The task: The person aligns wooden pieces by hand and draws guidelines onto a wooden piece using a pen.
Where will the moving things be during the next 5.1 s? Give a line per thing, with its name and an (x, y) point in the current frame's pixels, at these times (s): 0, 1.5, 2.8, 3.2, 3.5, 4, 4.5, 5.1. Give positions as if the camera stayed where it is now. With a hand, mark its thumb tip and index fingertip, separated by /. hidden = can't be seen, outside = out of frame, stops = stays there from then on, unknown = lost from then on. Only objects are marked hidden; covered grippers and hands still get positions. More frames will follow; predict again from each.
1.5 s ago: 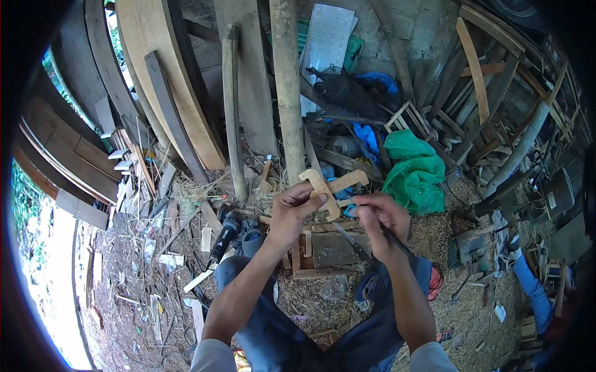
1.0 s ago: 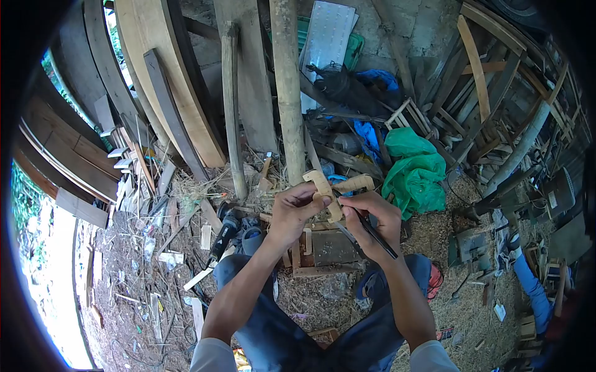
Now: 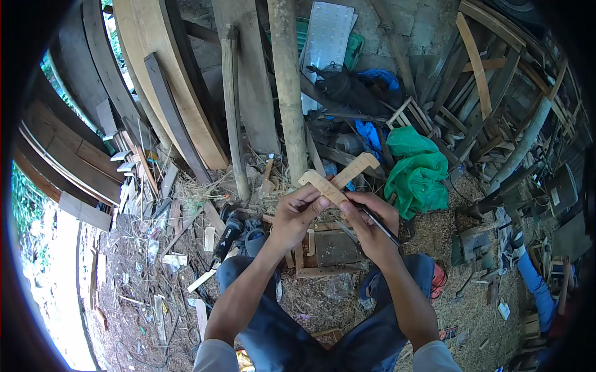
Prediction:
black pen: (380, 225) (377, 232) (377, 235) (376, 236) (376, 234) (376, 235) (372, 236) (362, 232)

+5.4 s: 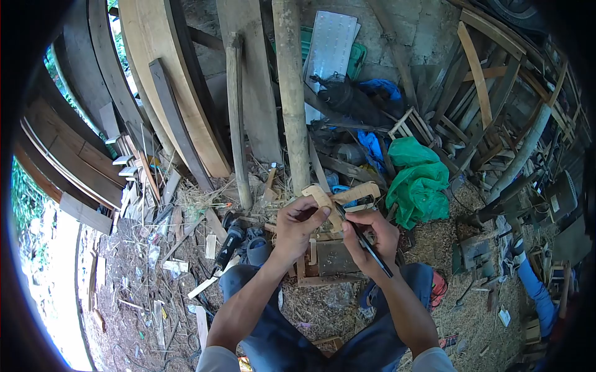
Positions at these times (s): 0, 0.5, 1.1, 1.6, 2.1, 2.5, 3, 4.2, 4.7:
black pen: (364, 241) (365, 247) (370, 245) (385, 225) (383, 221) (378, 221) (387, 215) (396, 216) (395, 218)
tan wooden handle piece: (324, 206) (315, 199) (322, 203) (328, 213) (340, 207) (340, 203) (331, 192) (329, 209) (332, 210)
tan wooden handle piece: (353, 194) (342, 183) (348, 191) (349, 220) (348, 229) (352, 223) (349, 202) (351, 212) (354, 214)
left hand: (326, 212)/(327, 200) (317, 204)/(318, 194) (324, 209)/(325, 201) (329, 220)/(330, 204) (336, 221)/(323, 190) (335, 213)/(334, 198) (319, 199)/(321, 194) (325, 209)/(326, 205) (332, 211)/(330, 203)
right hand: (346, 225)/(351, 217) (346, 231)/(352, 227) (350, 226)/(352, 220) (361, 208)/(360, 199) (351, 208)/(350, 205) (347, 214)/(351, 202) (357, 206)/(354, 203) (365, 213)/(363, 208) (363, 213)/(361, 210)

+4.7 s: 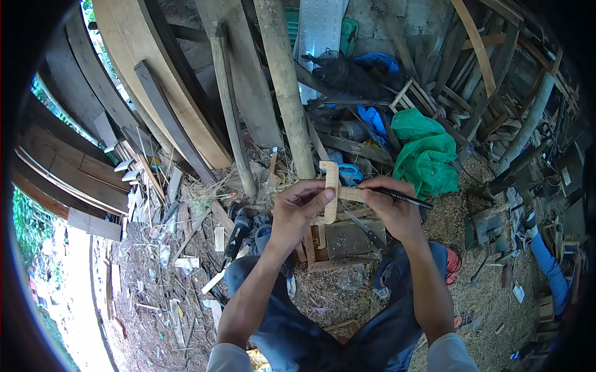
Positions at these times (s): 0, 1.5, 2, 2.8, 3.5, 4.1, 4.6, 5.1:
black pen: (400, 196) (372, 219) (363, 218) (371, 220) (357, 226) (403, 181) (415, 183) (407, 186)
tan wooden handle piece: (332, 192) (321, 184) (320, 183) (317, 181) (312, 177) (312, 178) (279, 172) (318, 184)
tan wooden handle piece: (356, 194) (353, 183) (352, 182) (351, 180) (344, 175) (344, 174) (363, 172) (353, 177)
left hand: (330, 193)/(329, 184) (321, 187)/(318, 178) (320, 187)/(316, 178) (317, 184)/(314, 175) (313, 182)/(310, 173) (312, 180)/(311, 173) (272, 169)/(279, 164) (317, 182)/(315, 176)
right hand: (365, 193)/(363, 189) (357, 204)/(361, 194) (345, 205)/(349, 196) (350, 206)/(355, 199) (339, 216)/(343, 213) (384, 174)/(373, 175) (390, 169)/(386, 172) (377, 174)/(374, 174)

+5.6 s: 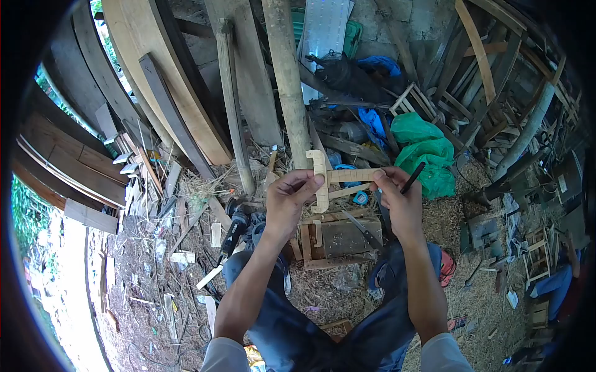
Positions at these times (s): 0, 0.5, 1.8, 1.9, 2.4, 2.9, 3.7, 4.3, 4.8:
black pen: (407, 185) (411, 183) (365, 207) (362, 220) (362, 235) (363, 233) (373, 199) (386, 196) (384, 195)
tan wooden handle piece: (320, 180) (309, 178) (309, 202) (309, 214) (338, 244) stops
tan wooden handle piece: (353, 176) (356, 174) (339, 210) (341, 223) (348, 232) (348, 229) (344, 191) (348, 180) (345, 184)
pale cream wooden handle piece: (319, 233) (319, 233) (319, 233) (319, 233) (319, 233) (319, 233) (325, 205) (337, 195) (337, 195)
left hand: (319, 179)/(316, 174) (306, 175)/(310, 171) (309, 196)/(308, 196) (309, 209)/(308, 208) (333, 242)/(332, 239) (313, 226)/(318, 217) (313, 198)/(313, 189) (318, 185)/(325, 172) (318, 186)/(323, 173)
right hand: (377, 174)/(374, 173) (381, 171)/(378, 171) (355, 214)/(356, 217) (355, 225)/(356, 228) (358, 239)/(360, 239) (357, 236)/(360, 237) (362, 205)/(361, 208) (369, 197)/(365, 198) (369, 199)/(366, 198)

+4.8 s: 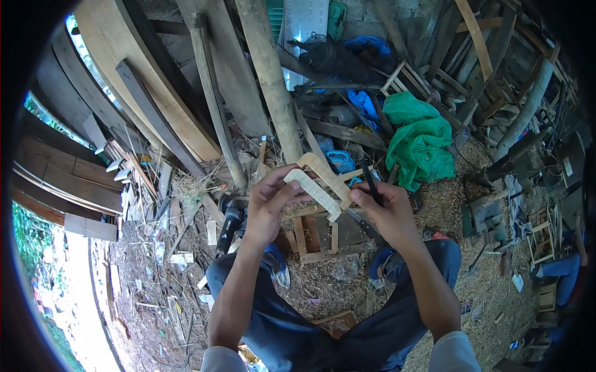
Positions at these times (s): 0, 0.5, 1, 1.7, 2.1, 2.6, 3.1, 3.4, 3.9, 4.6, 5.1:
black pen: (372, 188) (374, 188) (374, 183) (377, 182) (380, 178) (396, 171) (392, 171) (389, 173) (393, 170) (383, 175) (381, 176)
tan wooden handle piece: (327, 178) (327, 177) (330, 177) (331, 194) (332, 208) (344, 195) (347, 195) (343, 199) (350, 206) (346, 216) (344, 217)
pale cream wooden handle piece: (316, 193) (313, 192) (311, 193) (303, 180) (324, 169) (339, 177) (341, 179) (337, 184) (307, 187) (333, 215) (330, 215)
left hand: (295, 183)/(301, 167) (292, 182)/(298, 166) (291, 183)/(298, 164) (285, 182)/(289, 165) (301, 186)/(300, 175) (317, 196)/(313, 188) (323, 198)/(321, 185) (318, 195)/(320, 186) (294, 183)/(293, 168) (337, 211)/(335, 196) (338, 211)/(335, 196)
right hand: (354, 194)/(352, 192) (355, 193)/(352, 191) (356, 191)/(353, 190) (361, 186)/(354, 186) (355, 187)/(355, 185) (370, 175)/(370, 171) (367, 175)/(368, 166) (363, 179)/(364, 170) (368, 175)/(368, 178) (351, 188)/(357, 187) (348, 190)/(354, 189)

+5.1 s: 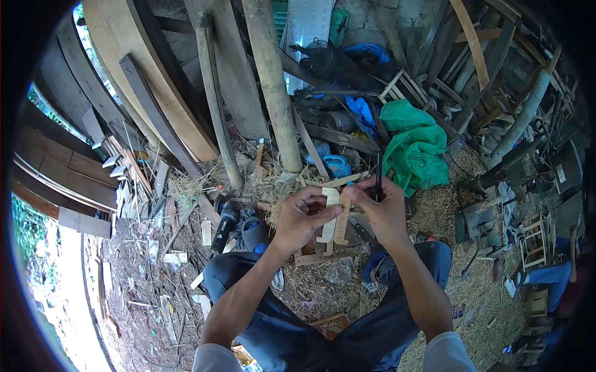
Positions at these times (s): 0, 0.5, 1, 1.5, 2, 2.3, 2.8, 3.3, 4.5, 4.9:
black pen: (379, 179) (372, 176) (362, 189) (362, 188) (382, 178) (372, 174) (367, 179) (364, 176) (356, 179) (354, 180)
tan wooden handle piece: (343, 217) (329, 208) (332, 223) (331, 224) (335, 190) (317, 175) (308, 179) (307, 178) (299, 177) (299, 178)
pale cream wooden handle piece: (330, 215) (316, 205) (321, 215) (329, 203) (332, 170) (323, 162) (320, 168) (318, 168) stops
left hand: (338, 211)/(334, 197) (322, 199)/(319, 188) (332, 211)/(311, 186) (334, 215)/(323, 195) (322, 192)/(314, 174) (322, 179)/(320, 171) (316, 180)/(318, 175) (313, 177)/(315, 173) (304, 173)/(307, 168) (308, 175)/(309, 170)
right hand: (348, 190)/(354, 190) (356, 183)/(353, 184) (344, 199)/(345, 196) (341, 202)/(344, 198) (357, 175)/(351, 174) (350, 167)/(348, 167) (346, 182)/(344, 184) (343, 180)/(341, 185) (339, 182)/(338, 185) (331, 187)/(333, 191)

